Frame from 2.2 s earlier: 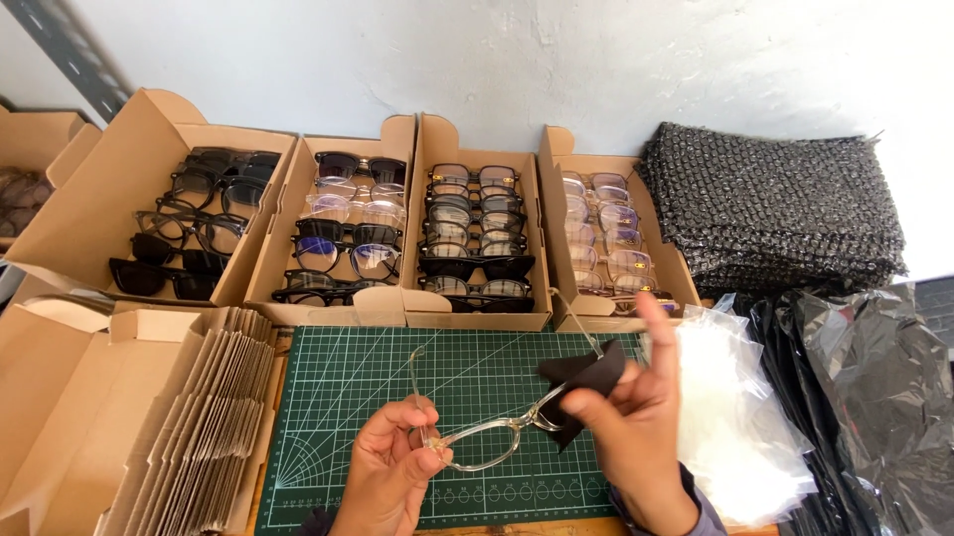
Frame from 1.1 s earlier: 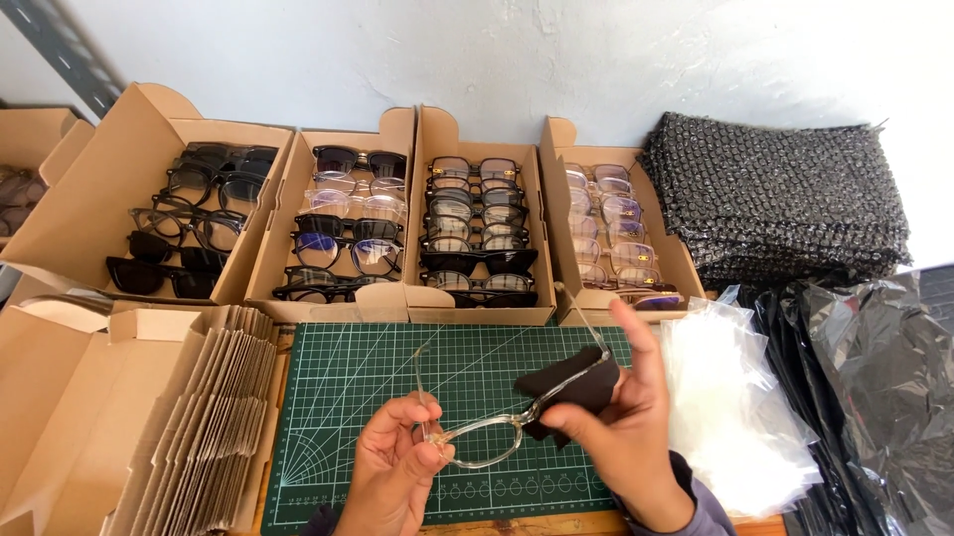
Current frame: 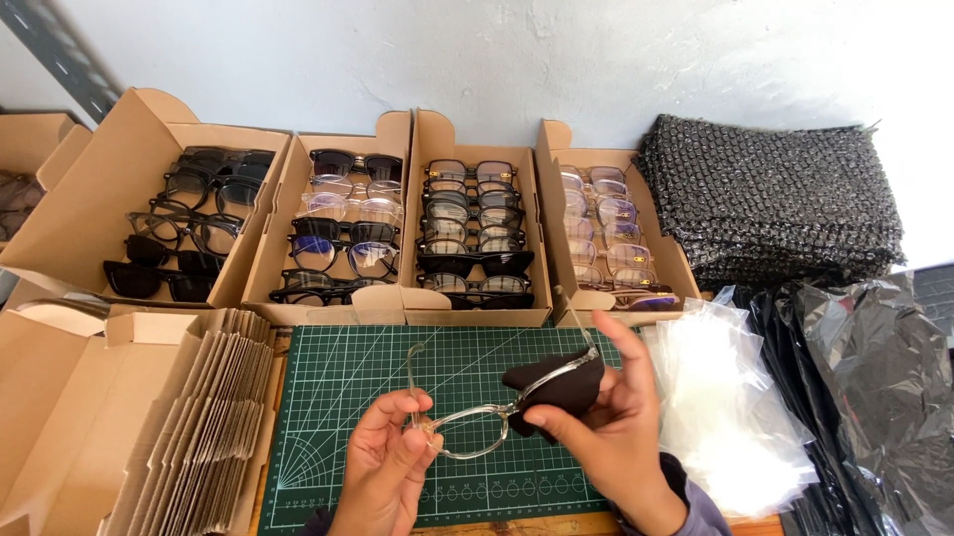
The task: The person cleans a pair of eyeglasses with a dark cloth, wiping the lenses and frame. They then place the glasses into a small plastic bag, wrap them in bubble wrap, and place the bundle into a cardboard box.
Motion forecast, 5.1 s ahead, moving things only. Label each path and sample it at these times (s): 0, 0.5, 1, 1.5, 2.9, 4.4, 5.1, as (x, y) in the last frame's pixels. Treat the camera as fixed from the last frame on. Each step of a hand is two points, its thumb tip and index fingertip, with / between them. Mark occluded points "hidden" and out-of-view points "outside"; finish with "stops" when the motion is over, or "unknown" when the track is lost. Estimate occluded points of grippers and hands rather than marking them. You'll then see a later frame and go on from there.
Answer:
clear-framed eyeglasses: (510, 409) (509, 403) (522, 418) (519, 407) (483, 374) (522, 401) (508, 391)
dark cleaning cloth: (558, 387) (572, 383) (567, 385) (567, 384) (467, 399) (504, 416) (516, 414)
left hand: (420, 430)/(418, 408) (423, 432)/(420, 406) (439, 440)/(430, 416) (433, 436)/(427, 414) (402, 426)/(399, 407) (455, 455)/(440, 441) (447, 444)/(437, 435)
right hand: (532, 412)/(595, 314) (574, 385)/(626, 309) (540, 420)/(610, 313) (564, 385)/(611, 313) (525, 387)/(480, 374) (474, 438)/(537, 317) (491, 459)/(497, 368)

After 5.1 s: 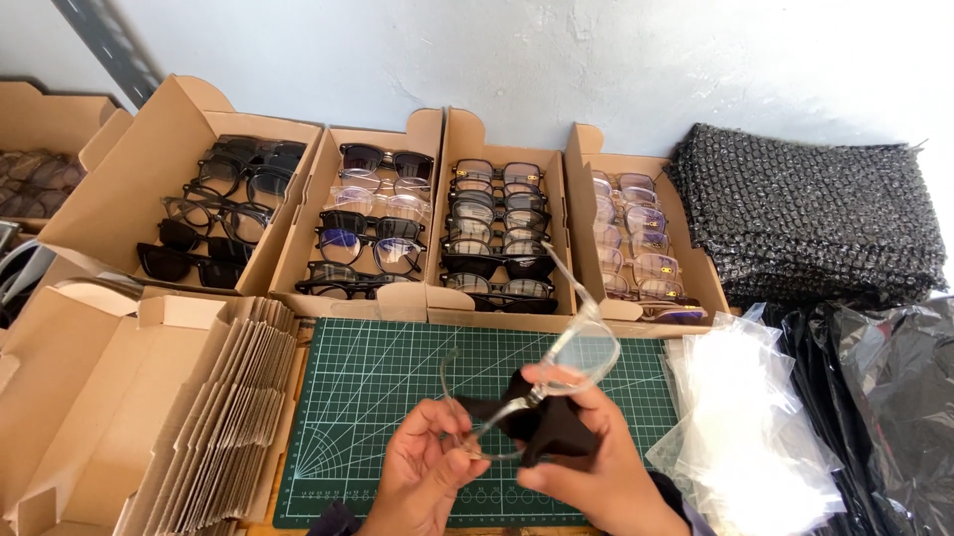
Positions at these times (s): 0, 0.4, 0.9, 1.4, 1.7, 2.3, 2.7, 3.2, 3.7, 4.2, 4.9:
clear-framed eyeglasses: (532, 398) (520, 389) (540, 405) (546, 411) (549, 412) (546, 416) (560, 425) (545, 420) (549, 416) (549, 415) (556, 428)
dark cleaning cloth: (543, 421) (513, 419) (517, 429) (531, 421) (522, 426) (540, 412) (538, 416) (523, 439) (550, 417) (537, 425) (524, 436)
left hand: (469, 447)/(458, 437) (454, 446)/(444, 432) (470, 459)/(460, 439) (479, 462)/(467, 442) (475, 459)/(465, 442) (474, 459)/(467, 443) (479, 466)/(471, 447) (465, 461)/(460, 443) stops
right hand: (517, 466)/(524, 373) (512, 445)/(545, 339) (495, 461)/(554, 329) (504, 461)/(569, 329) (493, 472)/(548, 337) (520, 449)/(561, 345) (513, 460)/(553, 353) (491, 481)/(518, 367) (526, 447)/(563, 358) (508, 475)/(536, 366) (499, 476)/(518, 384)

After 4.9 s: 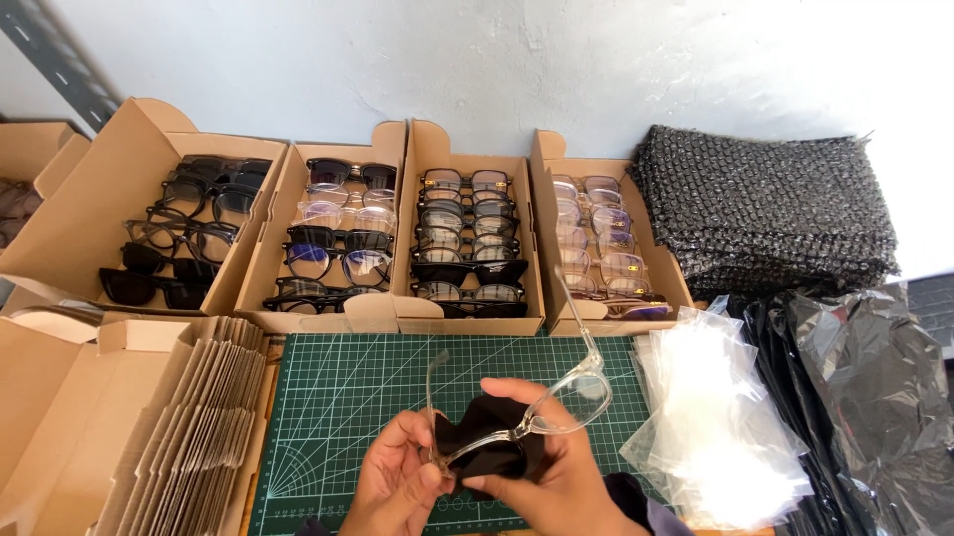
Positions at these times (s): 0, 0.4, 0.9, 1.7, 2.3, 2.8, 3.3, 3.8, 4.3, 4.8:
clear-framed eyeglasses: (522, 429) (520, 479) (463, 429) (451, 447) (452, 437) (457, 432) (458, 433) (459, 428) (448, 429) (443, 435)
dark cleaning cloth: (487, 439) (510, 436) (499, 412) (520, 383) (513, 377) (556, 362) (632, 347) (615, 354) (487, 428) (507, 474)
left hand: (434, 465)/(428, 449) (373, 449)/(447, 413) (392, 447)/(399, 421) (364, 469)/(386, 449) (366, 458)/(383, 435) (377, 456)/(398, 437) (383, 457)/(405, 436) (385, 452)/(398, 429) (392, 466)/(407, 448) (416, 499)/(427, 480)
right hand: (463, 480)/(481, 388) (503, 528)/(504, 453) (497, 420)/(467, 404) (521, 400)/(526, 336) (514, 393)/(514, 327) (552, 383)/(564, 324) (623, 356)/(658, 311) (597, 365)/(621, 320) (506, 504)/(515, 393) (503, 482)/(594, 397)

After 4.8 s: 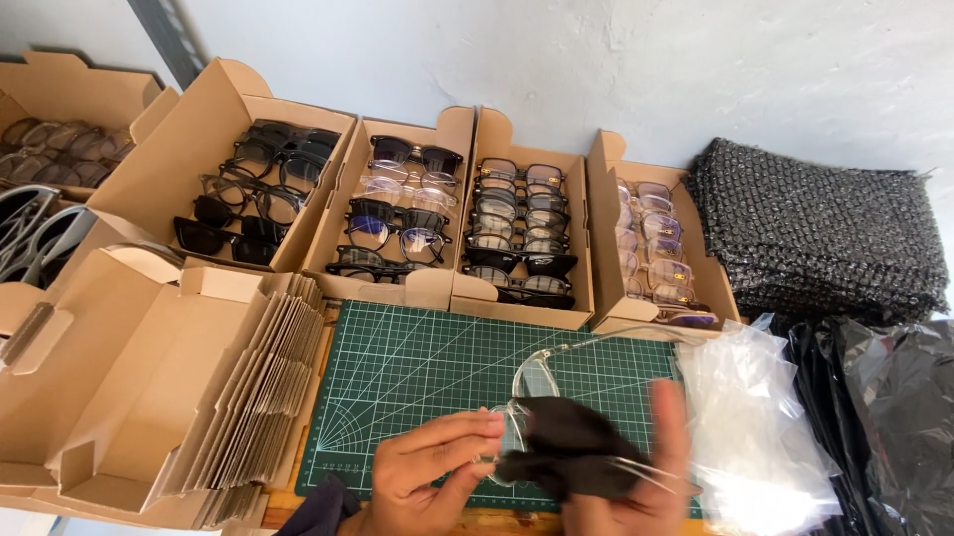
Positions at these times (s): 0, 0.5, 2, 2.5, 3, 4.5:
clear-framed eyeglasses: (514, 405) (506, 397) (511, 391) (519, 391) (509, 378) (515, 413)
dark cleaning cloth: (571, 450) (587, 458) (514, 470) (531, 475) (533, 476) (604, 381)
left hand: (486, 460)/(496, 444) (484, 468)/(492, 448) (485, 472)/(493, 447) (494, 468)/(498, 446) (494, 465)/(495, 439) (471, 369)/(482, 348)
right hand: (568, 456)/(660, 388) (654, 410)/(605, 424) (522, 450)/(544, 433) (633, 478)/(619, 441) (557, 482)/(558, 429) (639, 383)/(619, 368)

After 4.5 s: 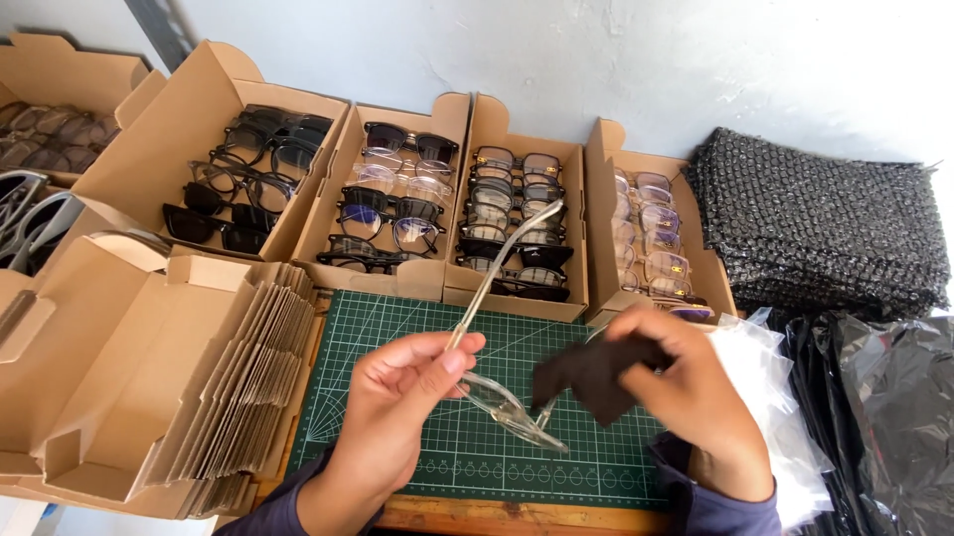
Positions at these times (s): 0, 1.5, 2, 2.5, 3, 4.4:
clear-framed eyeglasses: (502, 405) (503, 379) (508, 399) (510, 399) (643, 409) (602, 392)
dark cleaning cloth: (595, 374) (530, 403) (520, 390) (538, 410) (711, 395) (678, 351)
left hand: (458, 361)/(470, 339) (501, 384)/(505, 365) (484, 374)/(491, 356) (505, 403)/(503, 385) (521, 418)/(528, 393) (531, 444)/(525, 436)
right hand: (630, 376)/(610, 361) (518, 416)/(531, 424) (550, 448)/(537, 443) (536, 427)/(562, 394) (701, 412)/(773, 379) (655, 373)/(680, 276)

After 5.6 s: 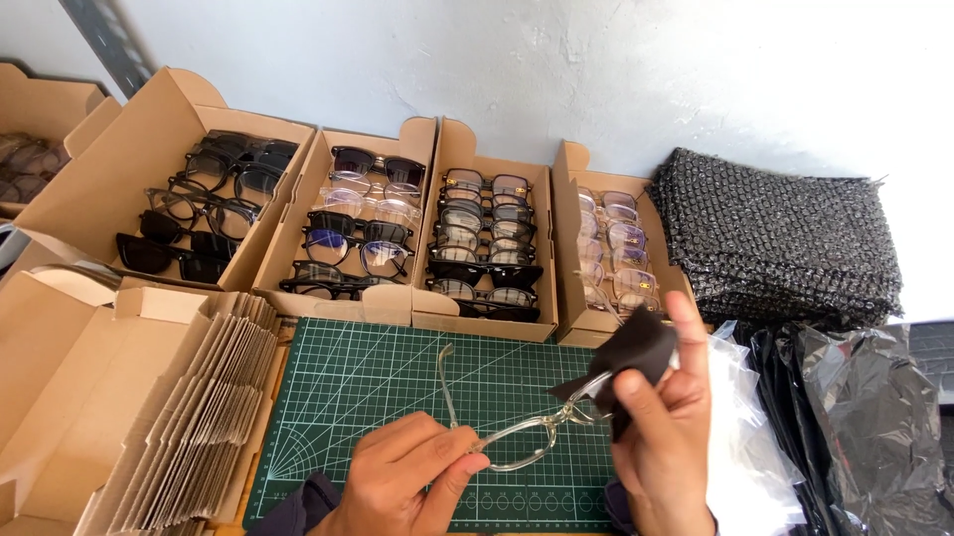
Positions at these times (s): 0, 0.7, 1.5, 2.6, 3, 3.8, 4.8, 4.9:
clear-framed eyeglasses: (558, 417) (529, 407) (485, 367) (509, 371) (519, 381) (528, 388) (545, 408) (535, 408)
dark cleaning cloth: (628, 362) (588, 373) (566, 418) (528, 422) (490, 426) (523, 424) (533, 447) (528, 442)
left hand: (478, 459)/(481, 445) (442, 441)/(453, 431) (411, 423)/(426, 409) (441, 429)/(451, 427) (448, 432)/(460, 430) (499, 470)/(495, 458) (515, 500)/(507, 492) (517, 498)/(505, 493)
right hand: (613, 384)/(671, 300) (574, 410)/(620, 305) (615, 381)/(593, 394) (572, 365)/(540, 358) (534, 450)/(525, 474) (501, 432)/(558, 381) (536, 426)/(622, 342) (537, 425)/(613, 339)

